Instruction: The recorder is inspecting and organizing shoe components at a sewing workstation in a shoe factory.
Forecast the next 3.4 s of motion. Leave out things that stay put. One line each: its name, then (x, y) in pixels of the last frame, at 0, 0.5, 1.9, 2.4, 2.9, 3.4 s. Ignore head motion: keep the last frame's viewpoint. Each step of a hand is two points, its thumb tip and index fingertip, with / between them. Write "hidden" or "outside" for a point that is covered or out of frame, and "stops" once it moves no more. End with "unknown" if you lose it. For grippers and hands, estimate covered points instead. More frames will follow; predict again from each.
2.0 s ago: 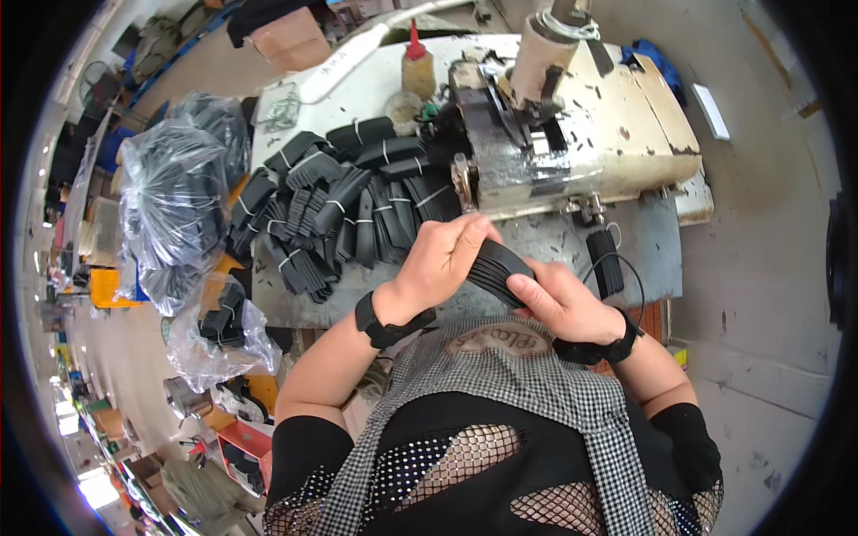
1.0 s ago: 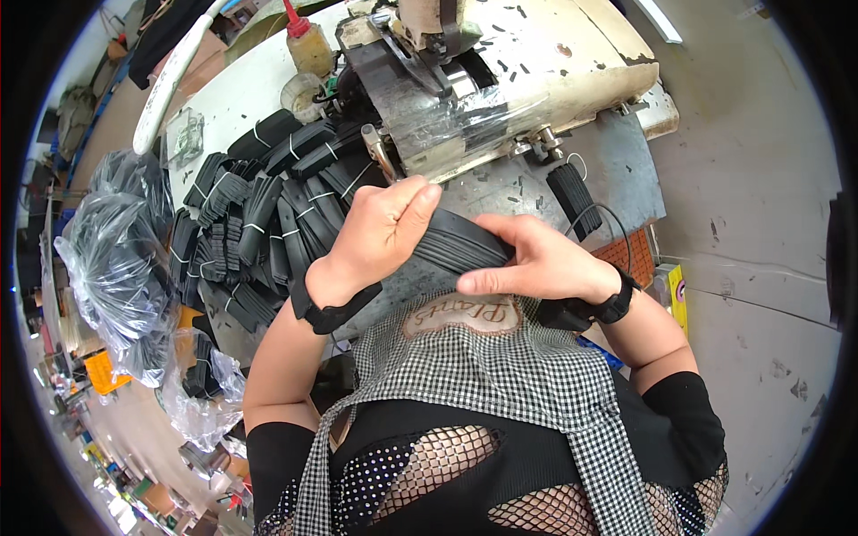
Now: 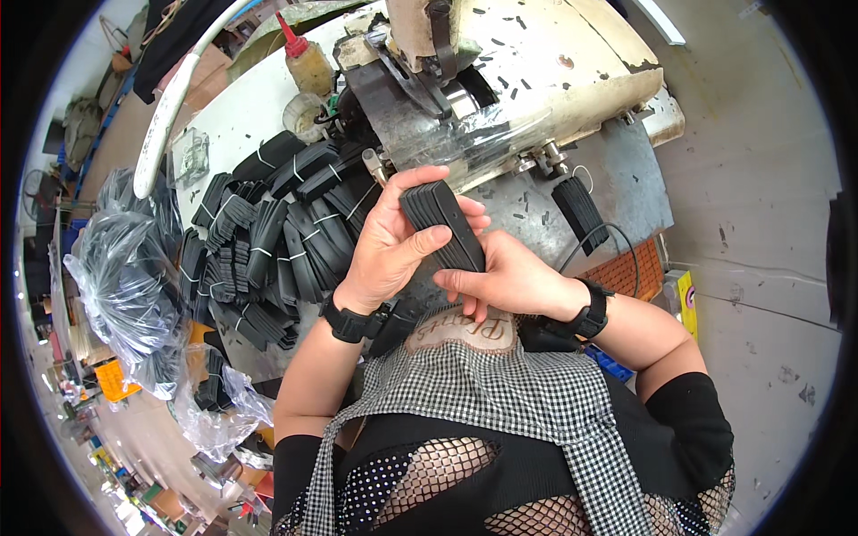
stack of black strips: (444, 228) (437, 233) (439, 281) (456, 247) stops
left hand: (448, 230)/(437, 164) (428, 224)/(428, 165) (430, 252)/(430, 249) (445, 250)/(434, 195) (449, 255)/(434, 194) (453, 258)/(440, 199)
right hand: (439, 281)/(459, 291) (437, 280)/(461, 306) (462, 318)/(473, 332) (466, 287)/(474, 312) (471, 289)/(484, 314) (474, 288)/(485, 310)

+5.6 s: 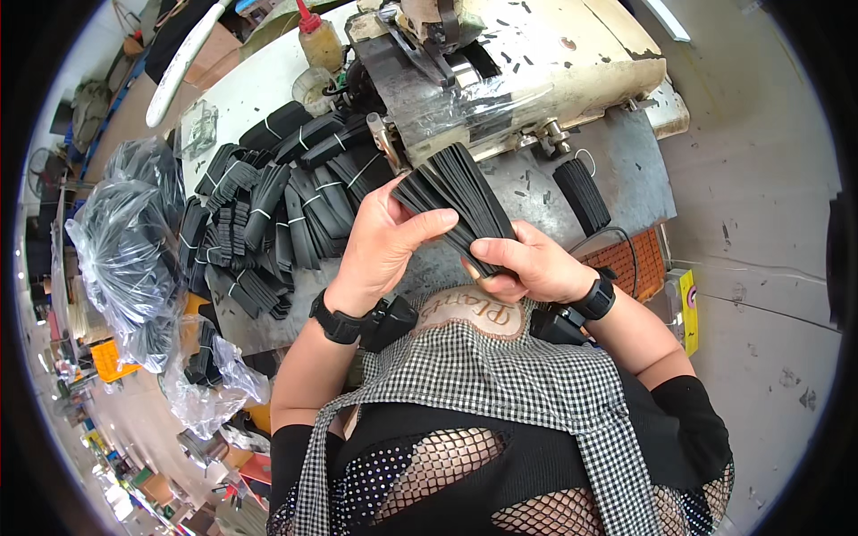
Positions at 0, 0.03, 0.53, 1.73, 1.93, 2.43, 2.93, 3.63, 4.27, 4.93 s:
stack of black strips: (463, 205) (462, 205) (462, 207) (463, 210) (463, 211) (464, 212) (466, 215) (488, 193) (476, 190) (476, 193)
left hand: (451, 212)/(450, 181) (450, 212)/(448, 181) (445, 211)/(447, 185) (427, 184)/(437, 171) (426, 189)/(433, 170) (445, 203)/(447, 178) (451, 207)/(457, 192) (439, 189)/(444, 175) (463, 204)/(449, 166) (462, 218)/(456, 159)
right hand: (475, 246)/(483, 274) (475, 246)/(483, 274) (476, 249)/(483, 278) (479, 247)/(477, 274) (478, 251)/(478, 278) (472, 253)/(479, 281) (472, 262)/(484, 287) (496, 224)/(493, 255) (491, 227)/(492, 259) (484, 233)/(488, 262)

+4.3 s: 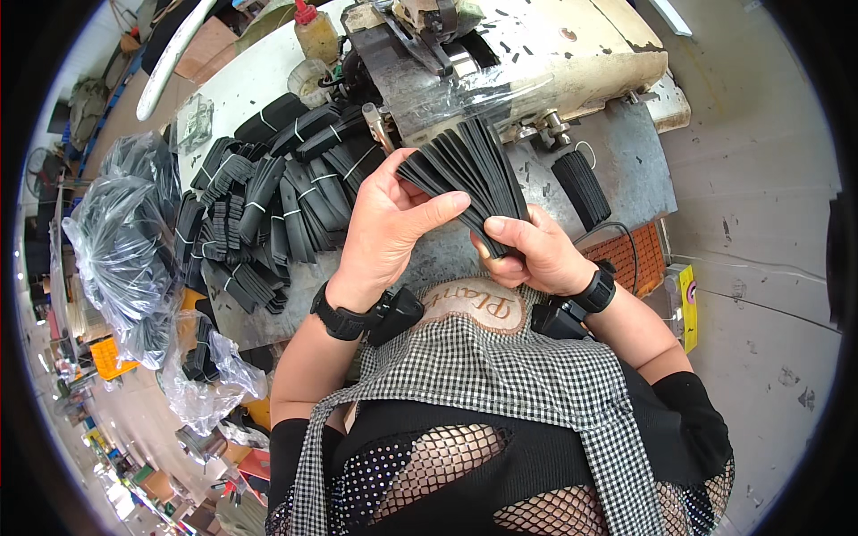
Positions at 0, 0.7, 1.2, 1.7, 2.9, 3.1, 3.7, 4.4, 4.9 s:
stack of black strips: (475, 181) (474, 184) (476, 189) (477, 186) (479, 185) (479, 184) (473, 188) (489, 179) (491, 188)
left hand: (461, 195)/(446, 157) (460, 209)/(453, 149) (459, 212)/(456, 158) (459, 198)/(461, 160) (443, 177)/(455, 161) (429, 167)/(447, 160) (441, 182)/(449, 161) (450, 190)/(456, 176) (447, 207)/(464, 201)

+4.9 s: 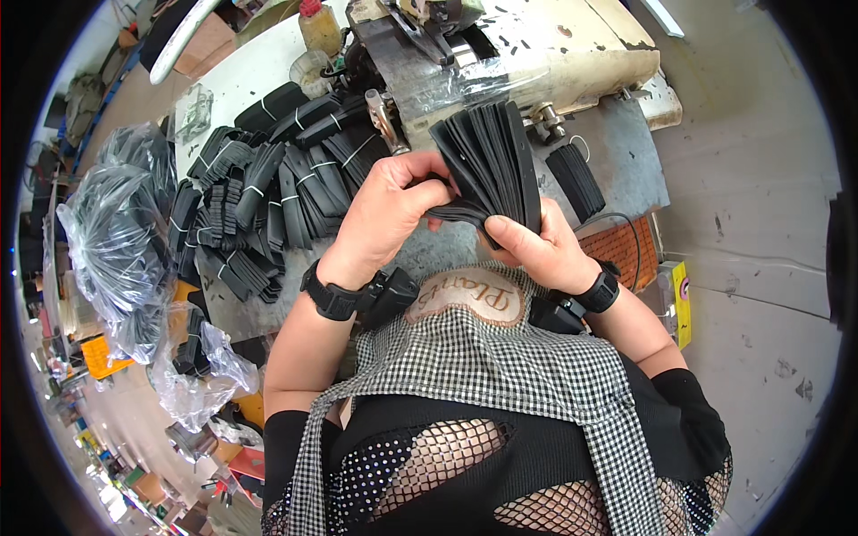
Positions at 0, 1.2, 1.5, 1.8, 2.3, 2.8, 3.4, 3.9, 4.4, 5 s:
stack of black strips: (492, 169) (483, 170) (479, 173) (493, 168) (490, 156) (488, 165) (490, 168) (484, 170) (505, 152) (519, 147)
left hand: (448, 188)/(465, 183) (450, 172)/(452, 153) (448, 176)/(456, 155) (458, 164)/(459, 167) (456, 170)/(467, 156) (449, 170)/(461, 164) (456, 181)/(465, 165) (476, 194)/(480, 176) (480, 171)/(475, 188) (469, 175)/(472, 144)
right hand: (487, 225)/(484, 241) (494, 206)/(488, 238) (486, 211)/(486, 244) (498, 202)/(491, 232) (506, 186)/(497, 219) unknown

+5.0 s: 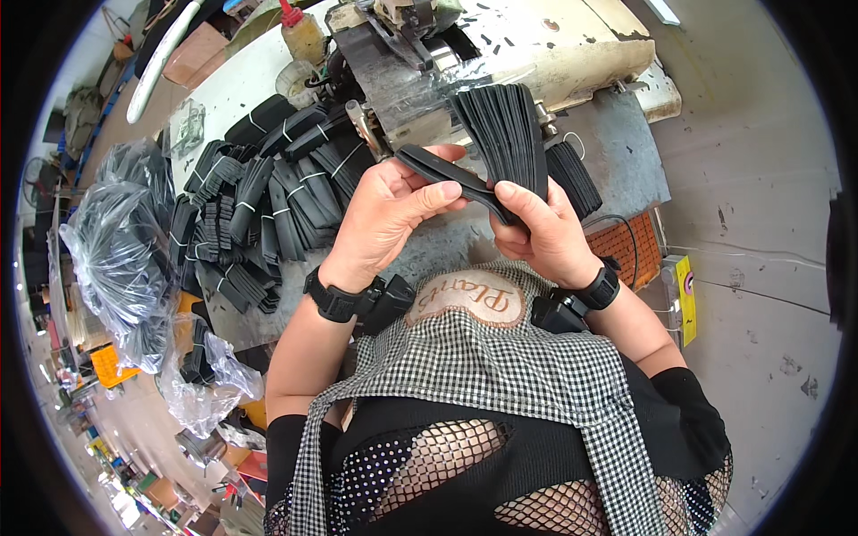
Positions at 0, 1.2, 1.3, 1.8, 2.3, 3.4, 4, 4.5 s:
stack of black strips: (503, 153) (498, 149) (499, 149) (499, 148) (480, 161) (447, 179) (438, 167) (448, 138)
left hand: (450, 185)/(456, 151) (439, 161)/(455, 151) (439, 161)/(456, 147) (438, 165)/(458, 139) (437, 164)/(451, 163) (462, 155)/(475, 129) (443, 142)/(444, 97) (293, 93)/(305, 70)
right hand: (505, 184)/(493, 189) (501, 186)/(480, 182) (504, 184)/(481, 179) (513, 177)/(479, 174) (487, 196)/(483, 203) (451, 221)/(464, 246) (438, 219)/(454, 233) (452, 188)/(474, 214)

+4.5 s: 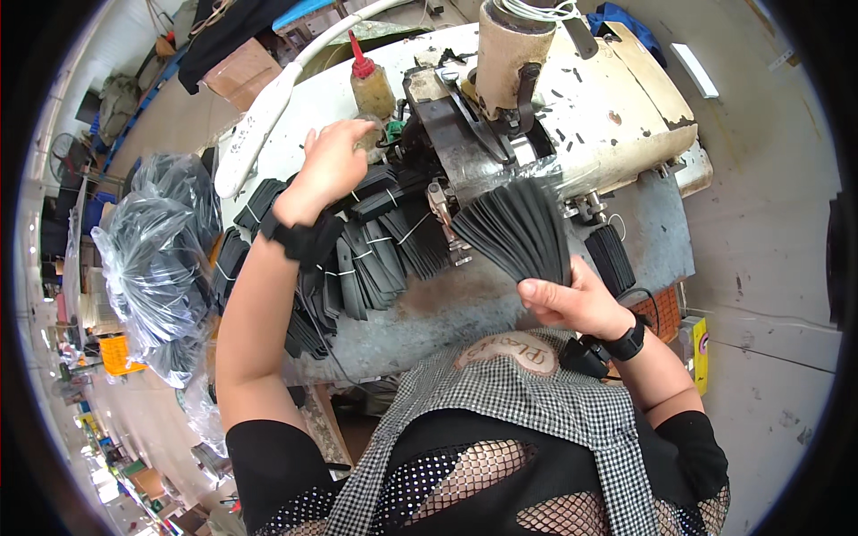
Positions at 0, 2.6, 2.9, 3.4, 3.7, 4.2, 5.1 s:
stack of black strips: (526, 234) (519, 217) stops
left hand: (369, 150)/(380, 127) (497, 217)/(511, 192) (497, 215)/(520, 186) (502, 213)/(519, 188) (497, 212)/(516, 187) (499, 212)/(520, 187) (499, 211)/(510, 193)
right hand: (526, 283)/(539, 304) (515, 237)/(516, 271) (521, 229)/(519, 269) (524, 228)/(521, 268) unknown

